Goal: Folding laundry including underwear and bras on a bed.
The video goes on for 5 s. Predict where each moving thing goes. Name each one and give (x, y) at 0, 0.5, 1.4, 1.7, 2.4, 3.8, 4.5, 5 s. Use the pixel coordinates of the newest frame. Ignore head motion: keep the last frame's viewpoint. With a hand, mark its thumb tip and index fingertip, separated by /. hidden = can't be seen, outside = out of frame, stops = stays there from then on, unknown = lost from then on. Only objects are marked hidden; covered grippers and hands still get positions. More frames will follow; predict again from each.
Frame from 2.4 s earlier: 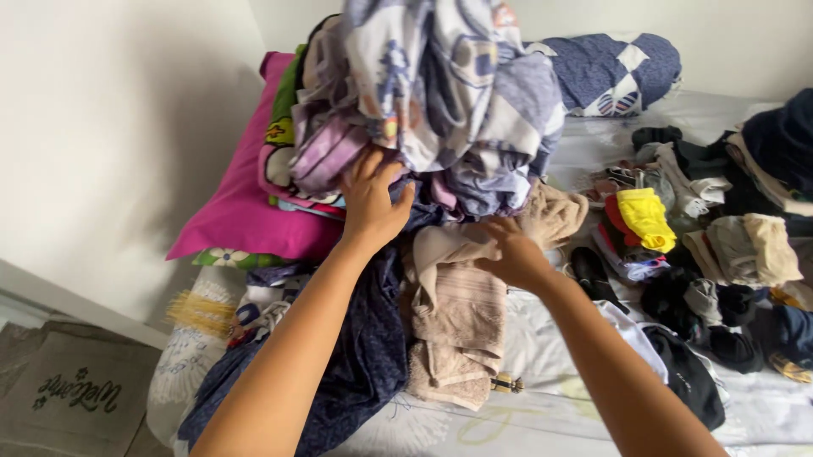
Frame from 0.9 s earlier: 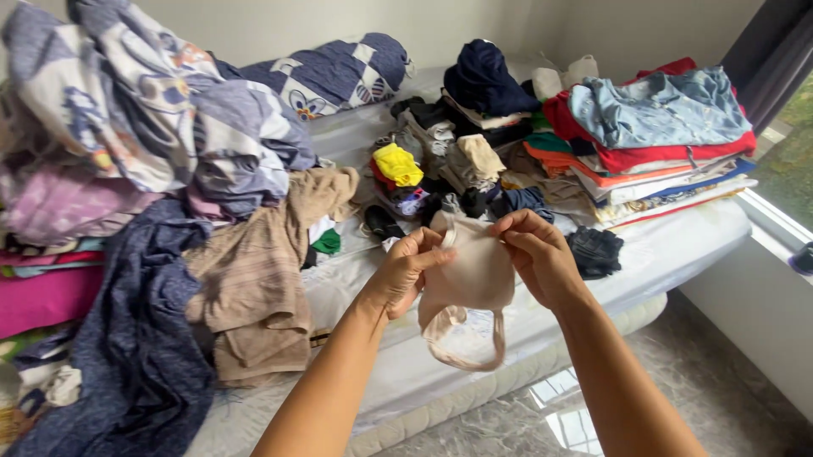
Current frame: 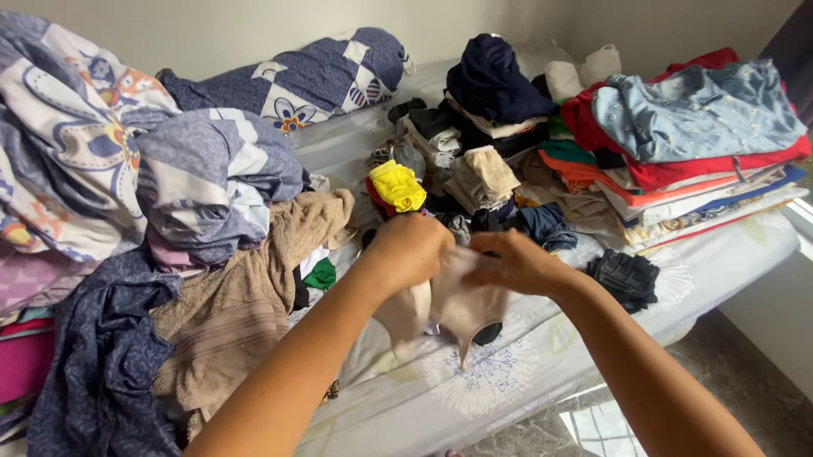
beige bra: (445, 292) (430, 174) (454, 133) (499, 134) (476, 163) (432, 192) (438, 188) (476, 161)
left hand: (431, 261)/(446, 261) (396, 184)/(433, 177) (401, 145)/(421, 125) (444, 158)/(472, 140) (450, 179)/(451, 187) (310, 292)/(324, 282) (433, 214)/(435, 211) (487, 185)/(474, 162)
right hand: (471, 288)/(467, 255) (451, 236)/(450, 220) (511, 216)/(511, 207) (505, 152)/(490, 155) (489, 181)/(494, 165) (343, 273)/(332, 265) (446, 207)/(456, 193) (490, 181)/(491, 180)

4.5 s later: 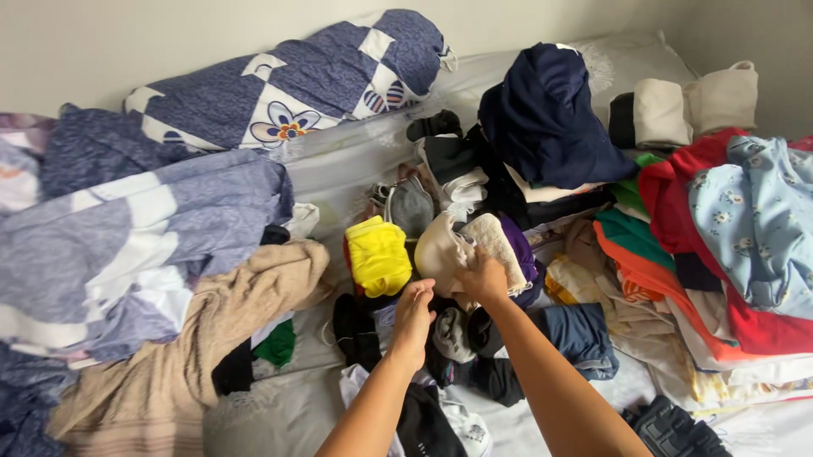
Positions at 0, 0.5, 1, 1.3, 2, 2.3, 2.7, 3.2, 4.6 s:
beige bra: (445, 251) (506, 225) (493, 236) (497, 228) (500, 236) stops
light grey sock with black stripes: outside outside outside outside outside outside outside outside (376, 393)
left hand: (429, 292)/(434, 284) (515, 260)/(503, 222) (508, 277)/(506, 248) (510, 266)/(510, 238) (352, 333)/(347, 302) outside outside outside (350, 356)/(354, 350)
right hand: (455, 271)/(474, 250) (522, 249)/(526, 242) (508, 252)/(509, 232) (514, 241)/(514, 223) (353, 308)/(338, 288) outside outside outside (471, 396)/(474, 383)

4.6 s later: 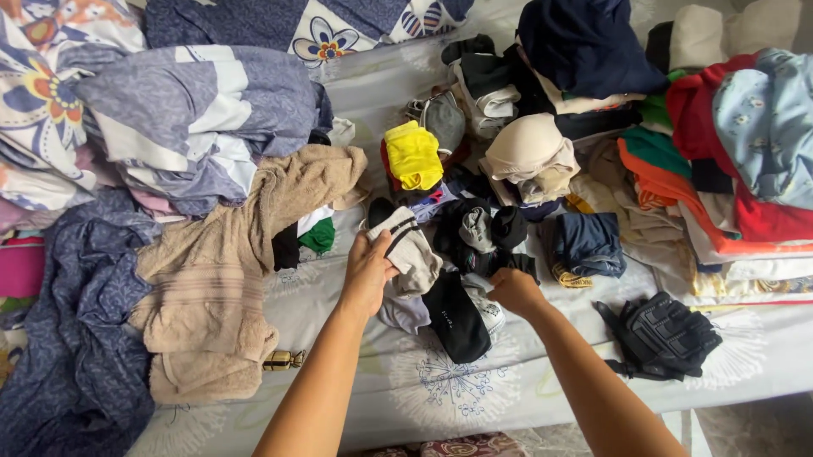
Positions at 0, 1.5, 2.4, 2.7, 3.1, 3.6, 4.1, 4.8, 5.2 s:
light grey sock with black stripes: (409, 250) (402, 231) (429, 226) (465, 256) (449, 250) (463, 262) (491, 271) (522, 263) (485, 217)
light grey sock with black stripes: (480, 283) (453, 282) (452, 263) (479, 251) (455, 252) (468, 264) (497, 270) (525, 264) (488, 217)
left hand: (386, 230)/(389, 229) (405, 201)/(413, 220) (410, 196)/(418, 183) (464, 272)/(459, 250) (438, 230)/(463, 235) (458, 240)/(467, 246) (467, 245)/(484, 242) (480, 268)/(493, 277) (405, 262)/(413, 262)
right hand: (486, 295)/(489, 287) (477, 247)/(470, 231) (466, 264)/(460, 257) (512, 231)/(524, 225) (456, 251)/(484, 219) (475, 261)/(485, 226) (522, 257)/(510, 243) (543, 260)/(521, 251) (487, 209)/(499, 207)

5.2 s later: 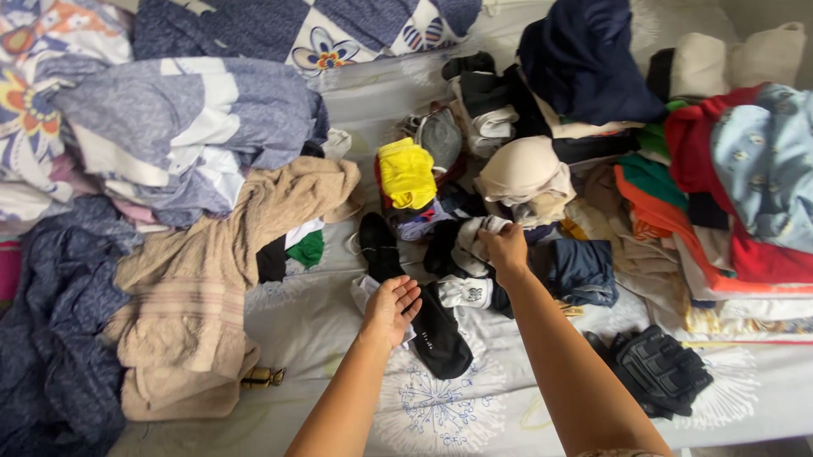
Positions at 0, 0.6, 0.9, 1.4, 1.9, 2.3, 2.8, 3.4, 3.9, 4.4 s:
light grey sock with black stripes: (480, 237) (504, 227) stops
light grey sock with black stripes: (483, 237) (507, 227) stops
plain white sock: (367, 294) (381, 310) (384, 310) (395, 326) (383, 336) (383, 336) (378, 342) (301, 302) (285, 373) (307, 374)
plain white sock: hidden hidden hidden (434, 295) (434, 295) (434, 295) (431, 304) (398, 292) (321, 331) (330, 355)
black sock with white lettering: (438, 336) (438, 336) (438, 336) (450, 338) (429, 338) (485, 341) (491, 349) stops
black ankle sock with thin grey line: (379, 246) (379, 246) (379, 246) (379, 246) (387, 251) (373, 276) (376, 283) stops
white and grey printed sock: (465, 293) (465, 293) (465, 293) (451, 308) (438, 322) (464, 311) (515, 339) stops
left hand: (398, 279)/(406, 278) (366, 301)/(363, 293) (415, 318)/(400, 307) (394, 306)/(383, 284) (406, 278)/(396, 276) (371, 293)/(364, 274) (405, 370)/(406, 360) (309, 294)/(311, 290) (279, 367)/(304, 354) (312, 357)/(322, 365)
right hand: (483, 228)/(495, 226) (526, 258)/(547, 252) (494, 304)/(507, 286) (457, 325)/(460, 301) (451, 348)/(441, 326) (516, 322)/(519, 300) (451, 294)/(451, 283) (396, 294)/(401, 279) (318, 316)/(328, 323) (325, 379)/(336, 355)

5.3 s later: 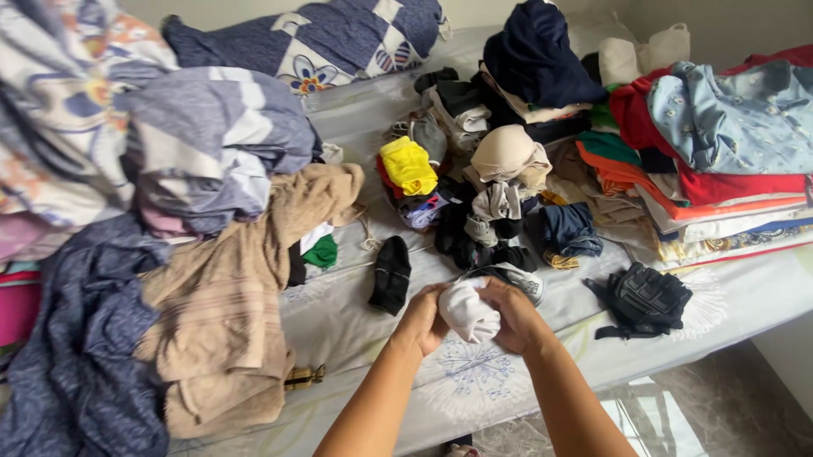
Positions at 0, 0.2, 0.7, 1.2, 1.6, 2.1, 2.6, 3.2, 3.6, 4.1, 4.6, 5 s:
plain white sock: (466, 311) (491, 255) (501, 241) stops
plain white sock: (471, 311) (494, 255) (504, 240) stops
black sock with white lettering: (489, 277) (489, 277) (489, 277) (489, 323) (489, 323) (493, 337) (492, 344) stops
black ankle sock with thin grey line: (390, 274) (390, 274) (390, 274) (390, 274) (399, 265) (447, 302) (454, 298) stops
white and grey printed sock: (518, 281) (518, 281) (518, 281) (472, 312) (462, 310) stops
blue and white floral bedsheet: (146, 127) (146, 127) (146, 127) (146, 127) (146, 127) (146, 127) (146, 127) (146, 127) (95, 89) (54, 64) (87, 55) (13, 42)
lilac patterned cloth: outside outside outside outside outside outside outside outside outside outside (42, 103) (15, 106)
beige towel: (229, 298) (229, 298) (229, 298) (229, 298) (229, 298) (229, 298) (229, 298) (272, 289) (267, 274) stops
left hand: (450, 284)/(462, 284) (448, 278)/(454, 273) (453, 291)/(440, 273) (451, 333)/(451, 329) (397, 290)/(392, 284) (440, 341)/(439, 327) (320, 347)/(328, 340) (180, 285)/(149, 257) (189, 200)/(120, 132) (144, 181)/(86, 94) (173, 143)/(152, 88) (166, 149)/(161, 120)
right hand: (478, 289)/(472, 285) (505, 242)/(511, 234) (521, 251)/(526, 230) (495, 309)/(502, 295) (511, 307)/(521, 292) (514, 333)/(519, 314) (368, 322)/(360, 312) (278, 248)/(287, 223) (203, 198)/(199, 121) (161, 155)/(148, 75) (191, 139)/(201, 82) (170, 122)/(184, 63)

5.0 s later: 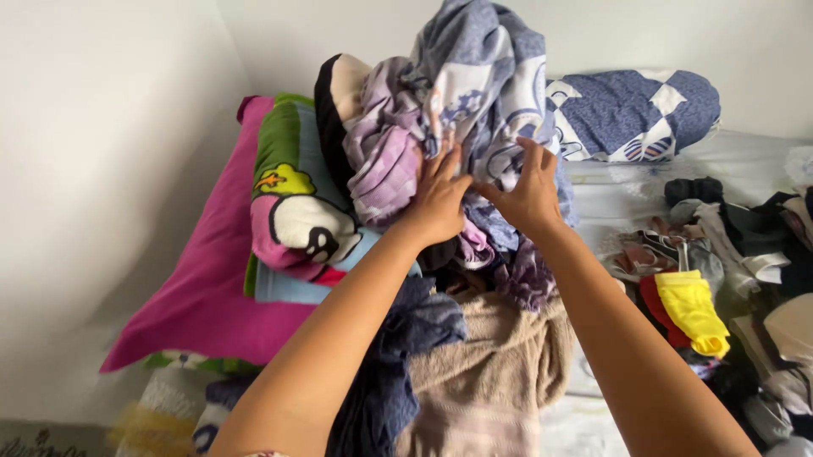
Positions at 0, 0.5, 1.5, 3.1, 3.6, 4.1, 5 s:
blue and white floral bedsheet: (489, 114) (591, 186) (591, 186) (591, 186) hidden hidden hidden
lilac patterned cloth: (384, 146) (482, 136) (482, 136) hidden hidden hidden hidden
navy leaf-print pillowcase: (387, 362) (363, 451) (414, 366) hidden hidden outside (449, 405)
left hand: (454, 210)/(465, 181) (383, 401)/(341, 349) outside unknown
right hand: (477, 187)/(524, 137) (441, 299)/(433, 287) (350, 421)/(341, 410) unknown

